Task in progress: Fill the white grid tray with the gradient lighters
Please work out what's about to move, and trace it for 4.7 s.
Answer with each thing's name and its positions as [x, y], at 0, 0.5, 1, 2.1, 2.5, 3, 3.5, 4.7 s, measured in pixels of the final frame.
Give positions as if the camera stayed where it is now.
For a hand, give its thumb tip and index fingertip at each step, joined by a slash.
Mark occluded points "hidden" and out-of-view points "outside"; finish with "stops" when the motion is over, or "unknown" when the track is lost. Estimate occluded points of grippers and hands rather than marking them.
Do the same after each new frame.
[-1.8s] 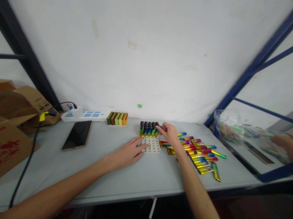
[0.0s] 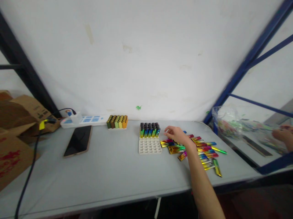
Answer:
blue-gold gradient lighter: hidden [167, 141] [165, 139] [164, 132] [157, 133] [151, 135] [149, 133] [143, 134]
right hand: [165, 135]/[165, 133] [164, 146]/[163, 140] [163, 143]/[162, 141] [162, 125]/[160, 124] [159, 133]/[155, 122] [152, 137]/[150, 133] [148, 137]/[150, 129] [143, 136]/[141, 130]

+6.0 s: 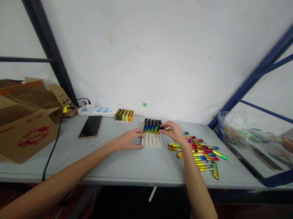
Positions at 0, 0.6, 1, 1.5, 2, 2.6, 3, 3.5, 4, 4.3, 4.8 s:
magenta-gold gradient lighter: [164, 128] [153, 128] [150, 130] stops
silver-gold gradient lighter: [173, 130] [173, 130] [173, 130] [173, 130] [172, 129] [171, 129] [172, 119] [168, 122] [165, 125] [158, 128] [154, 129]
right hand: [160, 131]/[160, 127] [149, 128]/[152, 126] [148, 127]/[151, 125] [152, 128]/[150, 123] [163, 122]/[161, 120] [166, 131]/[170, 122] [167, 124]/[175, 110] [168, 121]/[171, 111] [161, 126]/[162, 122] [156, 129]/[157, 125] [153, 131]/[154, 127]

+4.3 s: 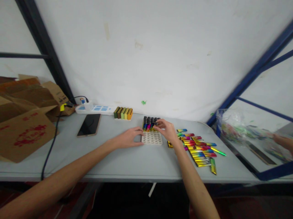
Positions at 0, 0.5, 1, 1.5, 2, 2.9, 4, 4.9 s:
blue-gold gradient lighter: [182, 130] [182, 130] [179, 126] [177, 123] [165, 120] [160, 123] [158, 126] [156, 127]
right hand: [155, 127]/[156, 123] [152, 129]/[153, 125] [176, 122]/[178, 122] [169, 125]/[174, 121] [163, 122]/[162, 116] [160, 124]/[161, 120] [153, 126]/[158, 126] [171, 133]/[174, 127]

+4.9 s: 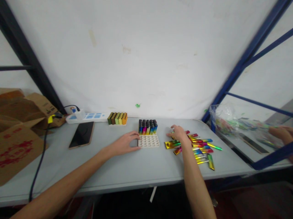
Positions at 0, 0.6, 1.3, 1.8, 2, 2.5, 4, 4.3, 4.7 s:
green-gold gradient lighter: [171, 134] [165, 121] [159, 127] [155, 130] stops
left hand: [140, 148]/[141, 141] [140, 148]/[142, 141] [140, 148]/[141, 141] [140, 148]/[142, 141] [140, 148]/[141, 141] [141, 148]/[141, 141] [141, 159]/[147, 156] [143, 159]/[151, 149] [140, 148]/[144, 143]
right hand: [168, 134]/[171, 127] [161, 124]/[163, 121] [157, 127]/[158, 122] [157, 128]/[158, 126] [157, 129]/[158, 127] [158, 129]/[158, 127] [122, 158]/[123, 153] [141, 147]/[141, 146] [174, 135]/[171, 132]

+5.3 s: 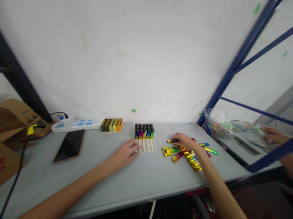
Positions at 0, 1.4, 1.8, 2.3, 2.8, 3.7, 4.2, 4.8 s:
blue-gold gradient lighter: [173, 141] [145, 139] [144, 138] [142, 140] [140, 138] [138, 136] stops
green-gold gradient lighter: [172, 149] [172, 149] [172, 149] [172, 149] [172, 149] [174, 149] [176, 149] [167, 139]
left hand: [138, 152]/[142, 149] [140, 158]/[142, 156] [141, 157]/[143, 157] [141, 156]/[142, 157] [141, 156]/[142, 157] [137, 152]/[140, 152] [136, 149]/[139, 147] [136, 149]/[138, 148]
right hand: [173, 144]/[170, 141] [142, 141]/[142, 138] [144, 137]/[143, 132] [140, 139]/[145, 138] [137, 138]/[141, 135] [146, 133]/[148, 134] [175, 153]/[172, 149] [167, 141]/[167, 139]

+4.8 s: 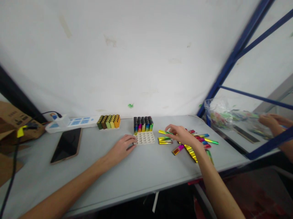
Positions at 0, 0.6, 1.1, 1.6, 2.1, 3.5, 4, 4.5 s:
green-gold gradient lighter: [166, 133] [144, 131] [141, 132] stops
green-gold gradient lighter: [165, 139] [165, 139] [165, 139] [165, 139] [165, 139] [146, 130] [145, 133] [146, 132]
right hand: [166, 135]/[165, 132] [142, 134]/[142, 131] [140, 133]/[139, 130] [138, 135]/[136, 128] [168, 136]/[166, 134] [146, 132]/[143, 125] [146, 135]/[145, 132] [150, 136]/[149, 131]

